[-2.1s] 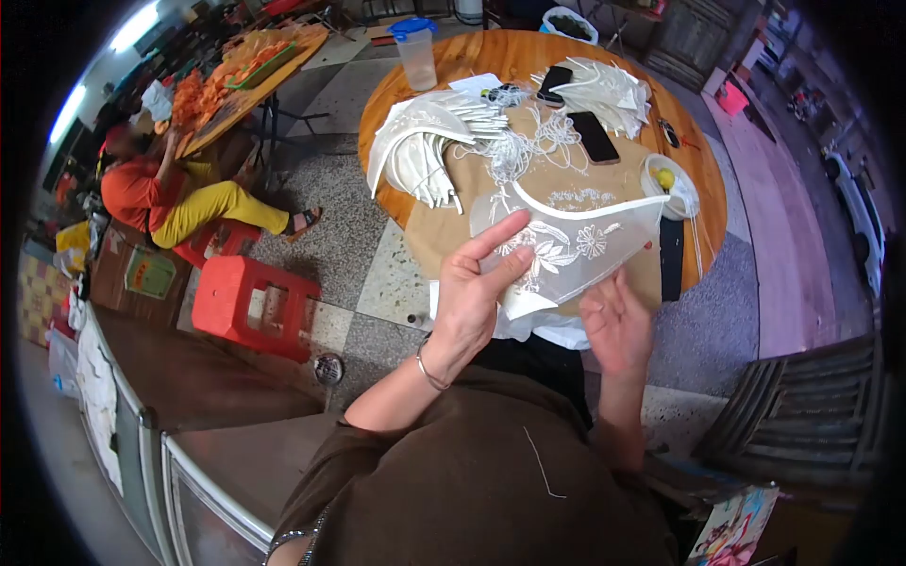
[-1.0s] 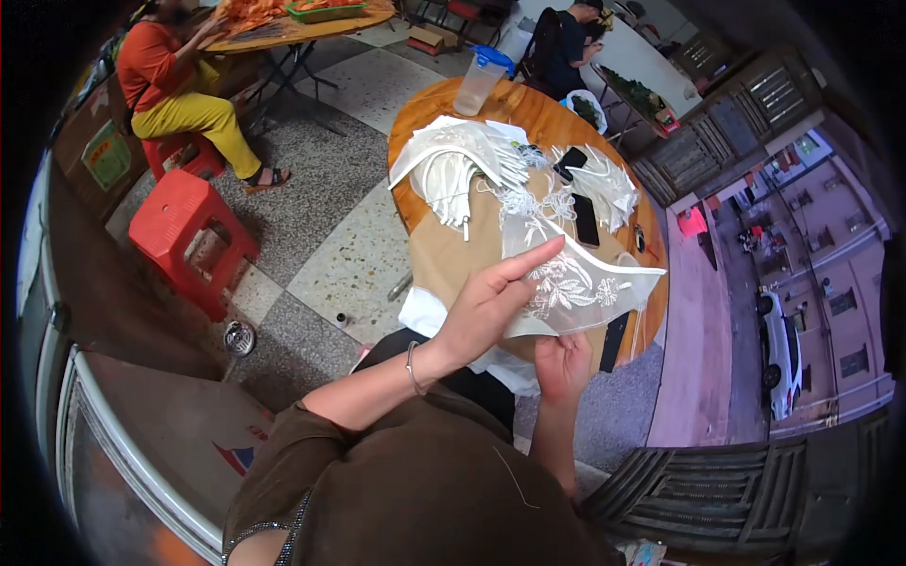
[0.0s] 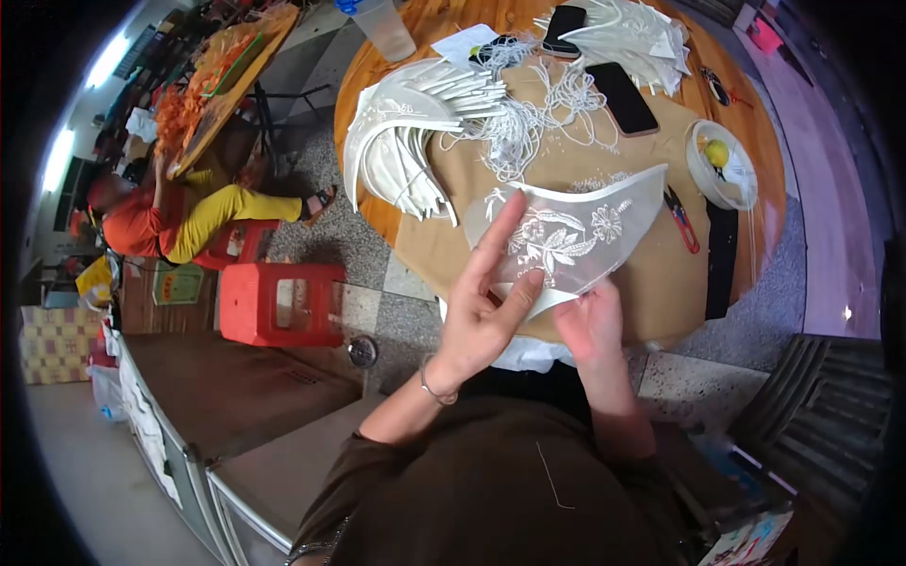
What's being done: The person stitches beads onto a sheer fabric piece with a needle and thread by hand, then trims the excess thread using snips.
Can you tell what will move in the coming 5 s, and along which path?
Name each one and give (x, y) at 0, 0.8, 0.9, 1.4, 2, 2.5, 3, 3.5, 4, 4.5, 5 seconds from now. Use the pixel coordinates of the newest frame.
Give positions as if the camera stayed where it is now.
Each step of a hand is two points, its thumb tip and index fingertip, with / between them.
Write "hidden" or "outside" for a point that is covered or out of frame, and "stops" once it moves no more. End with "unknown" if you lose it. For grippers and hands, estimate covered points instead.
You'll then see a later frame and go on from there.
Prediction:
sheer white embroidered fabric piece: (563, 241) (556, 268) (566, 274) (583, 288) (586, 295) (597, 305) (604, 314) (607, 322) (598, 308) (649, 308) (589, 351)
left hand: (539, 279)/(514, 200) (544, 330)/(510, 253) (553, 323)/(517, 255) (556, 319)/(540, 252) (579, 330)/(554, 258) (582, 347)/(561, 268) (583, 354)/(575, 278) (583, 356)/(576, 281) (571, 349)/(551, 273) (549, 392)/(553, 329) (583, 390)/(608, 318)
right hand: (584, 256)/(564, 240) (582, 280)/(578, 288) (587, 280)/(583, 290) (601, 282)/(594, 287) (600, 286)/(579, 266) (607, 289)/(578, 263) (617, 294)/(581, 267) (632, 309)/(610, 276) (670, 294)/(669, 292) (671, 314)/(655, 291) (691, 311)/(664, 296)

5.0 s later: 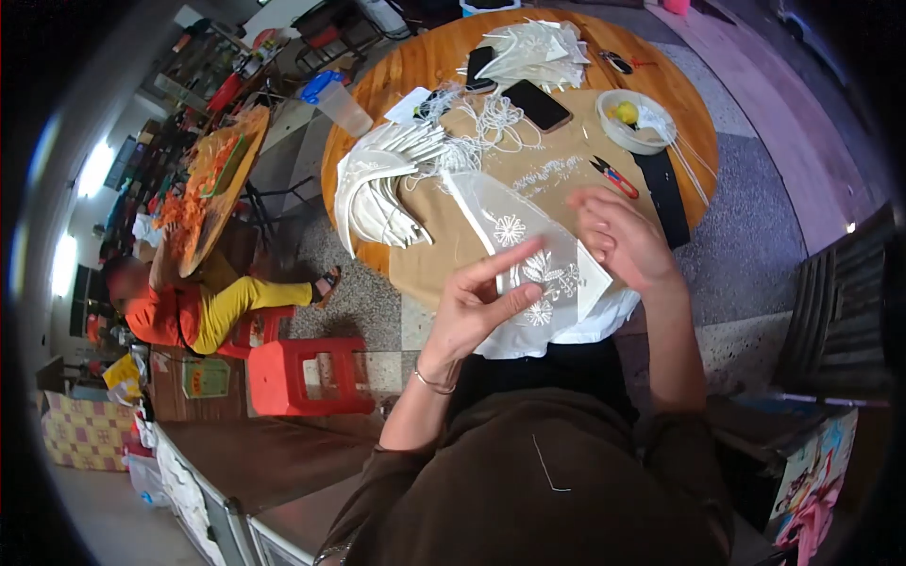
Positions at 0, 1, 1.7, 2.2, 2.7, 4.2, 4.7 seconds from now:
sheer white embroidered fabric piece: (527, 263) (522, 265) (528, 270) (510, 265) (494, 257) (500, 264) (491, 266)
needle with white thread: hidden hidden hidden hidden (515, 269) hidden (529, 296)
left hand: (537, 299)/(530, 234) (520, 283)/(499, 222) (524, 288)/(507, 227) (521, 283)/(498, 224) (519, 282)/(489, 223) (508, 281)/(488, 233) (501, 283)/(479, 234)
right hand: (601, 208)/(574, 207) (543, 276)/(538, 252) (548, 278)/(548, 249) (571, 252)/(568, 228) (532, 272)/(536, 269) (600, 244)/(589, 236) (540, 298)/(535, 287)

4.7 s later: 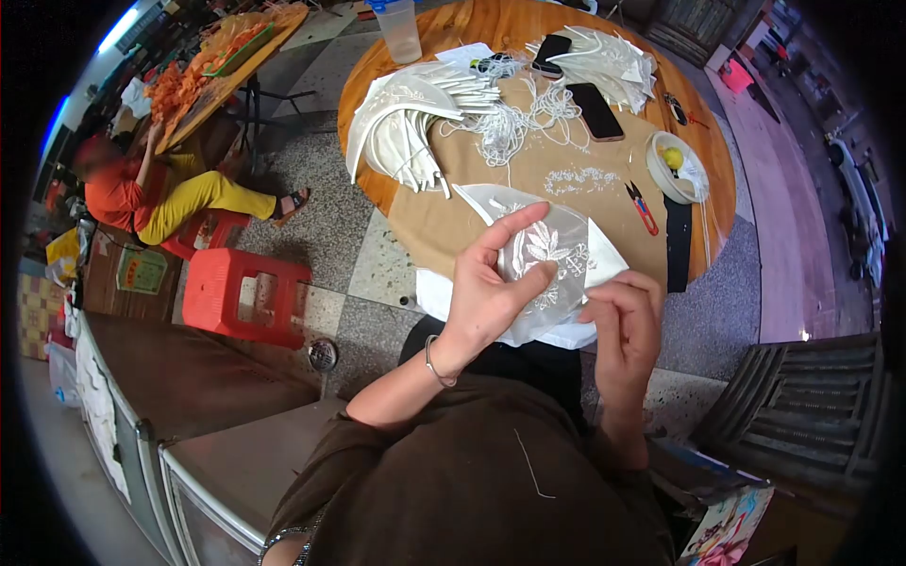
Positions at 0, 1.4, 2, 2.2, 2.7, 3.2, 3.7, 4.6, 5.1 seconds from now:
sheer white embroidered fabric piece: (546, 249) (541, 244) (542, 245) (543, 245) (563, 262) (576, 271) (567, 263) (564, 261) (552, 250)
needle with white thread: (582, 294) (568, 279) (569, 280) (570, 279) hidden hidden hidden hidden hidden
left hand: (552, 270)/(545, 213) (558, 279)/(553, 218) (559, 279)/(555, 220) (558, 284)/(565, 229) (570, 302)/(573, 227) (576, 298)/(581, 225) (570, 282)/(569, 218) (565, 279)/(564, 220) (561, 271)/(557, 211)
right hand: (591, 300)/(594, 288) (574, 293)/(577, 278) (574, 292)/(579, 277) (575, 290)/(581, 278) (639, 256)/(640, 243) (577, 295)/(591, 253) (628, 261)/(608, 243) (654, 239)/(642, 239) (677, 253)/(663, 248)

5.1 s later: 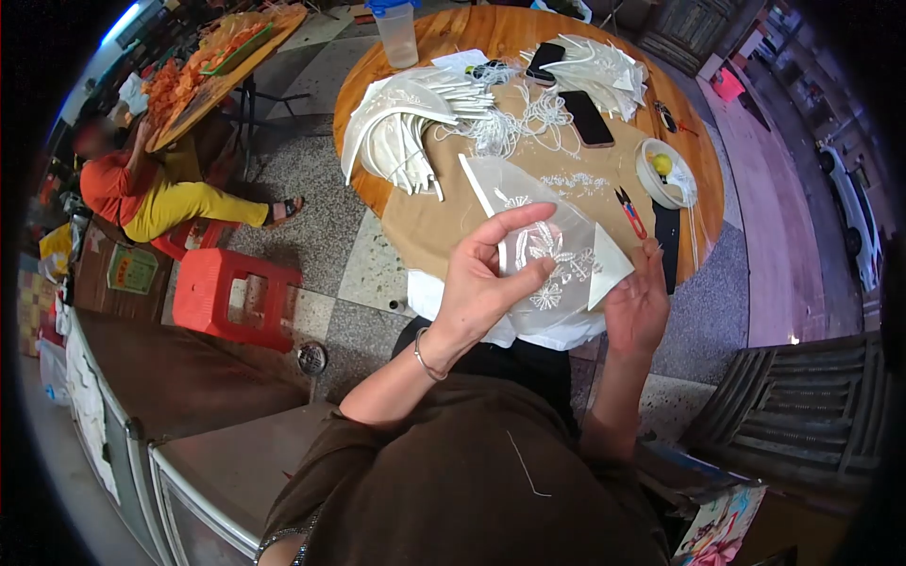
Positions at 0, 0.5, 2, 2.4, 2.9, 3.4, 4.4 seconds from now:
sheer white embroidered fabric piece: (545, 248) (550, 252) (550, 255) (554, 247) (549, 258) (556, 262) (556, 269)
left hand: (553, 268)/(549, 210) (563, 284)/(564, 216) (567, 276)/(559, 214) (579, 289)/(565, 213) (567, 287)/(559, 227) (578, 291)/(570, 232) (566, 320)/(581, 236)
right hand: (665, 252)/(651, 248) (630, 243)/(614, 231) (606, 260)/(587, 237) (580, 269)/(576, 239) (567, 276)/(566, 248) (574, 276)/(571, 249) (592, 285)/(580, 258)

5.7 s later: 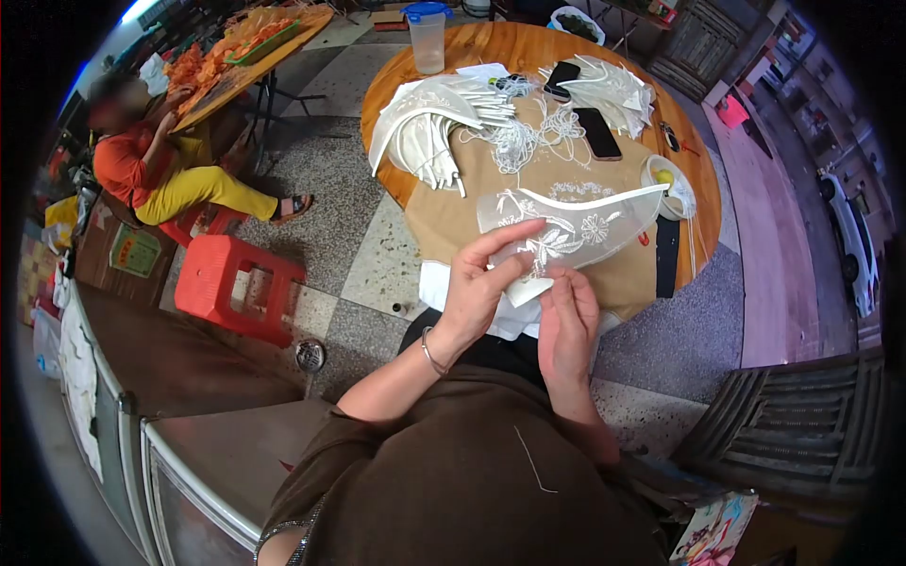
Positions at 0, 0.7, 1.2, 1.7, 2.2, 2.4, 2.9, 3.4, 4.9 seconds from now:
sheer white embroidered fabric piece: (562, 233) (571, 258) (570, 267) (570, 277) (549, 263) (536, 261) (546, 263) (544, 256) (561, 257)
needle with white thread: (552, 273) hidden hidden hidden hidden hidden hidden hidden (539, 290)
left hand: (532, 259)/(534, 220) (541, 285)/(548, 246) (538, 287)/(550, 251) (537, 292)/(552, 258) (520, 282)/(532, 244) (520, 291)/(536, 252) (519, 279)/(530, 246) (519, 274)/(521, 233) (533, 288)/(532, 244)
right hand: (568, 281)/(556, 270) (563, 287)/(561, 267) (554, 291)/(555, 274) (555, 299)/(557, 277) (573, 288)/(573, 275) (546, 281)/(544, 272) (607, 308)/(598, 299) (603, 310)/(598, 292) (547, 291)/(554, 286)

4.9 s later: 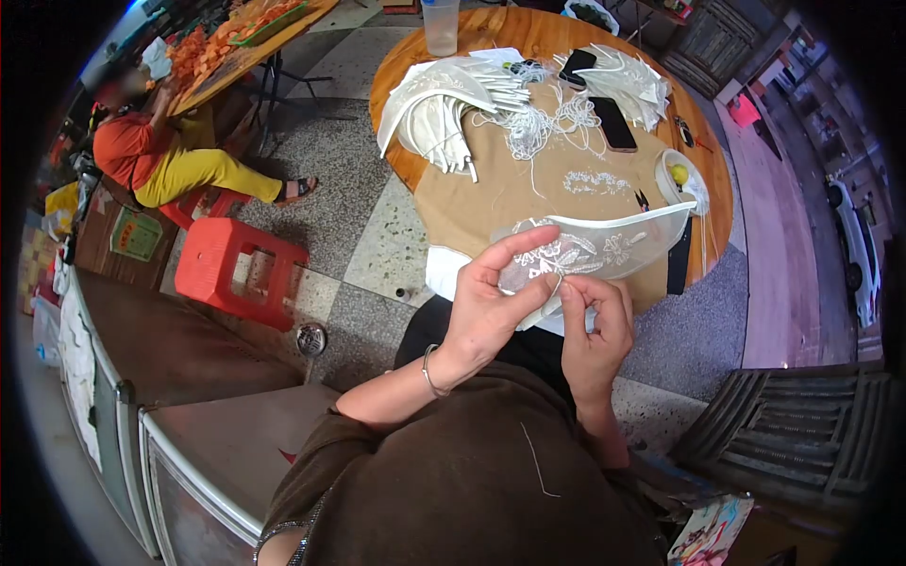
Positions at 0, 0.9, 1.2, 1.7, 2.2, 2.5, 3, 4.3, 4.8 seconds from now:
sheer white embroidered fabric piece: (582, 250) (573, 245) (571, 252) (561, 261) (562, 260) (568, 247) (572, 241) (541, 243) (563, 270)
needle with white thread: (558, 284) (561, 276) (571, 259) (560, 248) (556, 254) (558, 271) (536, 279) (554, 263) (590, 226)
left hand: (552, 282)/(552, 235) (552, 272)/(549, 228) (555, 277)/(553, 231) (555, 288)/(552, 227) (553, 290)/(552, 229) (550, 274)/(541, 217) (546, 264)/(535, 209) (549, 280)/(552, 224) (557, 298)/(567, 243)
right hand: (566, 286)/(574, 280) (561, 293)/(568, 288) (585, 273)/(584, 259) (580, 261)/(575, 247) (574, 265)/(571, 253) (575, 276)/(575, 269) (551, 290)/(555, 281) (562, 271)/(568, 264) (597, 226)/(592, 229)

